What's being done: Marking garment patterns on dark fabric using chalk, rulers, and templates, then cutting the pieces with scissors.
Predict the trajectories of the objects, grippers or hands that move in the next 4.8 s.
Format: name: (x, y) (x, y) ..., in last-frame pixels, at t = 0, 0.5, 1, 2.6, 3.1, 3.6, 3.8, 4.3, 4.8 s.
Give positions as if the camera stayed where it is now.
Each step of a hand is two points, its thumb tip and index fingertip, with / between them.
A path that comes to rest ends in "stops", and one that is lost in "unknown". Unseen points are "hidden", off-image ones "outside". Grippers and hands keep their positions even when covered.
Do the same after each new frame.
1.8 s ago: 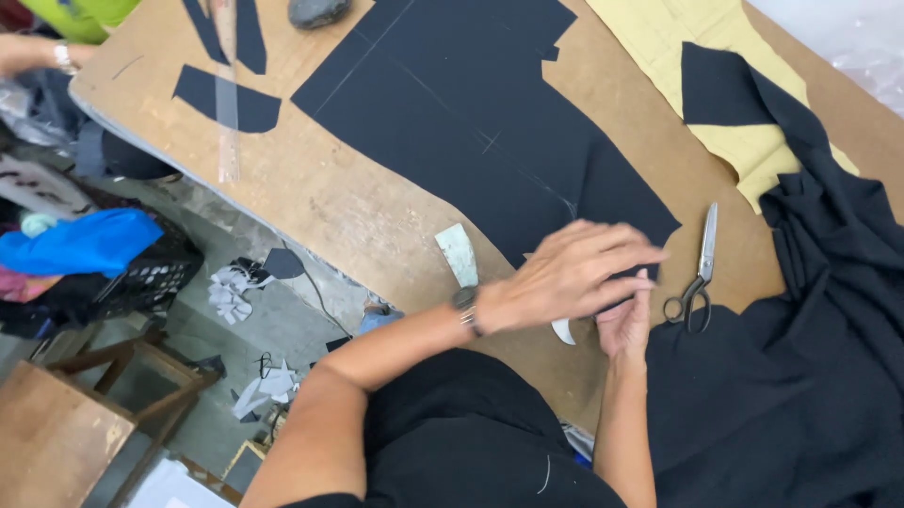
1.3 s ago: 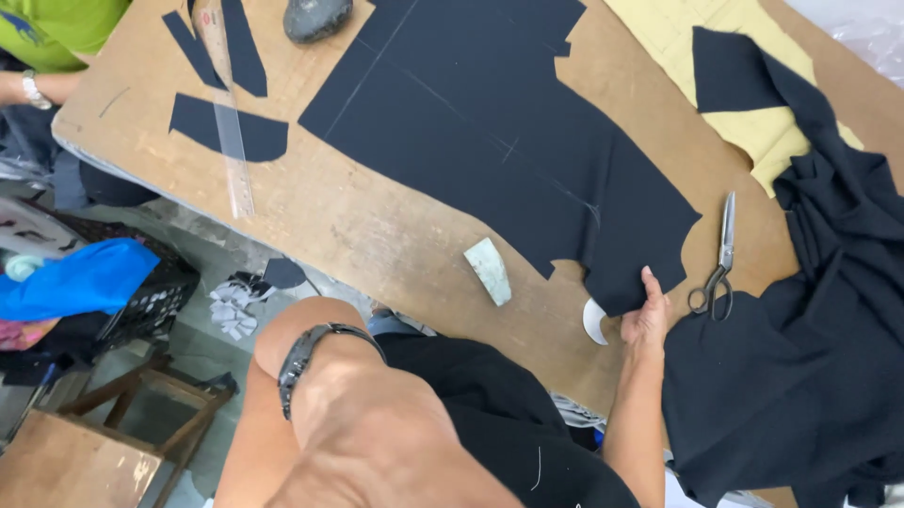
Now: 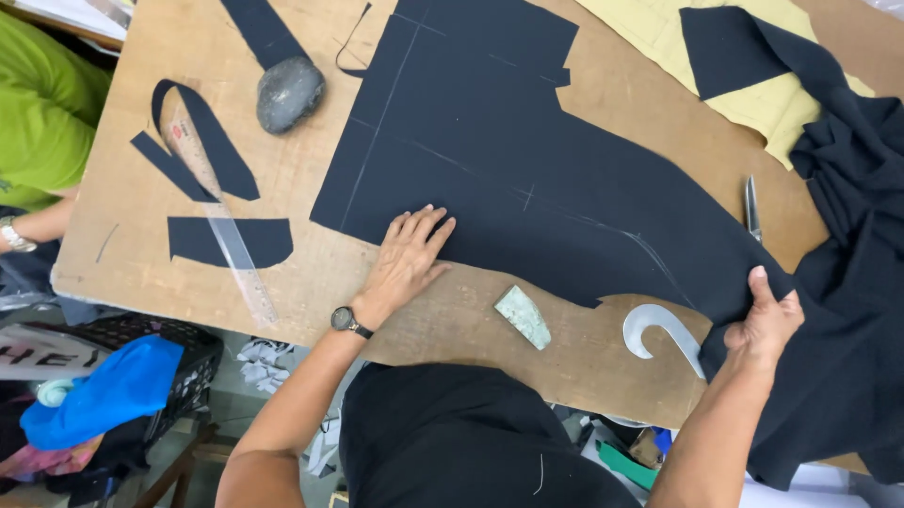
dark chalk-marked fabric panel: (523, 176) (513, 164) (529, 166) (521, 290) (500, 201) (511, 169) (515, 168) (518, 174) (515, 176)
left hand: (448, 264)/(452, 221) (414, 231)/(438, 213) (396, 195)/(411, 189) (249, 230)/(273, 160) (421, 70)/(424, 61) (395, 57)/(403, 2) (400, 53)/(403, 49) (381, 56)/(407, 61) (426, 186)/(428, 197)
right hand: (756, 266)/(763, 270) (697, 270)/(717, 296) (785, 255)/(796, 274) outside/(891, 341) (740, 226)/(736, 211) (730, 200)/(738, 198) (731, 194)/(752, 194) (732, 201)/(739, 196) (734, 204)/(740, 199)

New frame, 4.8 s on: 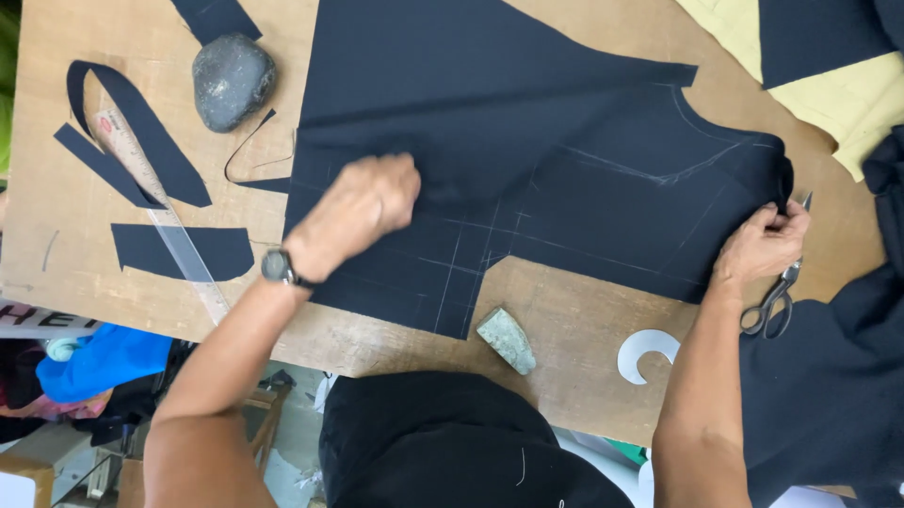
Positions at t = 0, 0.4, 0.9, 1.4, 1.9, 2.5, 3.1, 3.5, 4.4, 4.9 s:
dark chalk-marked fabric panel: (516, 162) (514, 165) (525, 173) (532, 168) (538, 202) (539, 199) (537, 199) (536, 196) (529, 193) (528, 194)
right hand: (777, 209)/(785, 204) (775, 211)/(783, 205) (776, 212)/(783, 207) (758, 236)/(789, 264) (781, 259)/(810, 281) (574, 208)/(601, 162) (661, 121)/(666, 100) (658, 119)/(666, 106) (608, 92)/(620, 96) (611, 94)/(620, 97)

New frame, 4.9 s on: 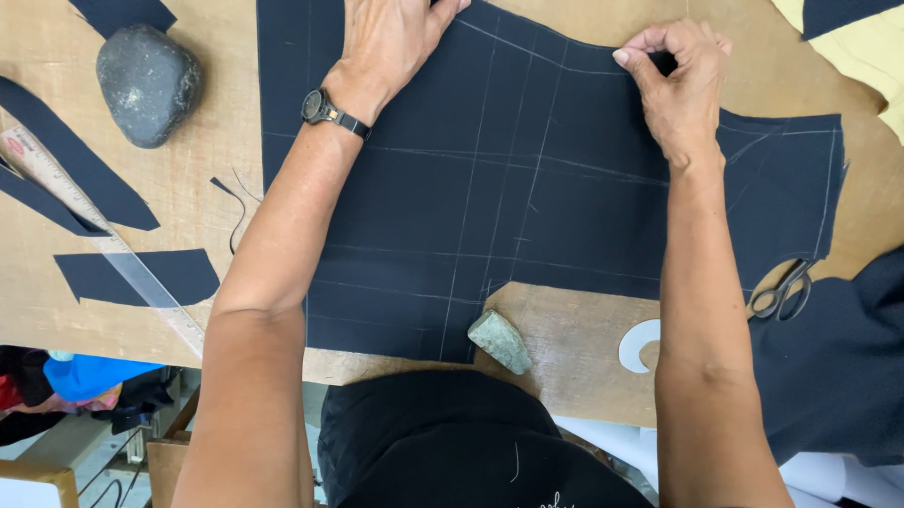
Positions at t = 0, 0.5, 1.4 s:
right hand: (616, 51)/(628, 56) (609, 66)/(632, 45) (522, 297)/(537, 265)

